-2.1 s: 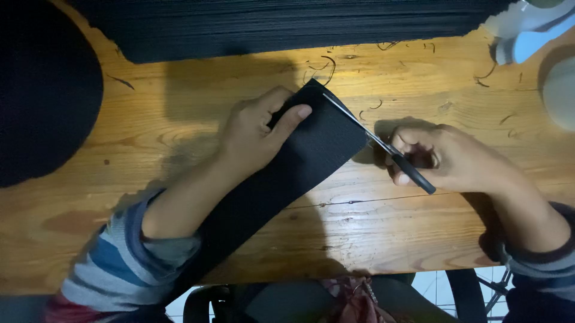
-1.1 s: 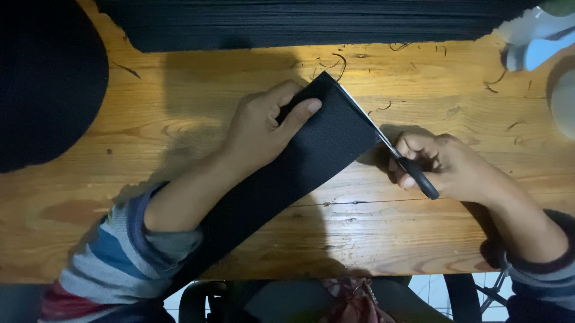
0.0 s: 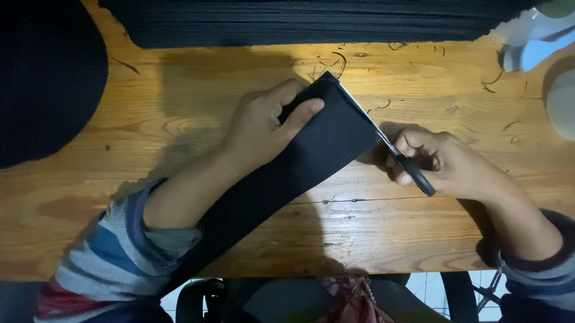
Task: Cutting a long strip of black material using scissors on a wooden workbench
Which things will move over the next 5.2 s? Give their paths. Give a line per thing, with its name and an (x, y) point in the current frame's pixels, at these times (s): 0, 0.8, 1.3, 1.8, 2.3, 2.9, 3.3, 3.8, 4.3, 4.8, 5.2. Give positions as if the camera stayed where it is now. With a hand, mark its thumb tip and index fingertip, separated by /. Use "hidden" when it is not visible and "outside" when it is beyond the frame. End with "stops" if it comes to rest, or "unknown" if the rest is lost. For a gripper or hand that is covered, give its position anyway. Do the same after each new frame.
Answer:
black-handled scissors: (390, 144) (388, 142) (387, 141) (386, 139) (385, 138) (386, 138) (383, 134) (388, 133) (388, 120) (385, 136) (391, 128)
right hand: (393, 181)/(418, 164) (393, 180)/(417, 164) (390, 180)/(411, 162) (390, 177)/(412, 163) (390, 177)/(409, 164) (389, 175)/(406, 162) (385, 170)/(403, 165) (393, 173)/(399, 159) (395, 155)/(397, 147) (396, 176)/(413, 156) (399, 158)/(407, 160)

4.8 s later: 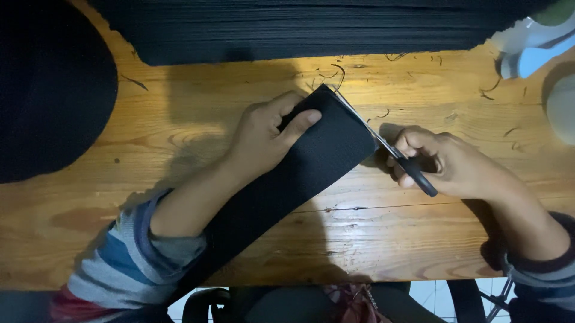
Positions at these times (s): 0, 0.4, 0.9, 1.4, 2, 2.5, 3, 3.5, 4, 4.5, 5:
right hand: (397, 184)/(414, 165) (399, 168)/(407, 169) (397, 177)/(407, 174) (396, 181)/(405, 180) (394, 184)/(399, 173) (392, 184)/(408, 169) (393, 185)/(417, 166) (389, 183)/(418, 165) (392, 176)/(403, 166) (393, 177)/(399, 169) (388, 175)/(405, 166)

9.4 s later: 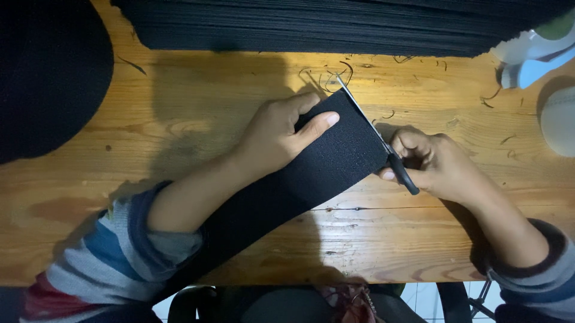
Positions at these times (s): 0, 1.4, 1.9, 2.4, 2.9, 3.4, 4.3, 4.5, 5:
left hand: (333, 115)/(325, 125) (333, 117)/(320, 125) (334, 120)/(316, 128) (335, 119)/(305, 128) (335, 118)/(308, 127) (336, 119)/(307, 127) (335, 119)/(308, 128) (336, 120)/(306, 127) (336, 121)/(311, 128)

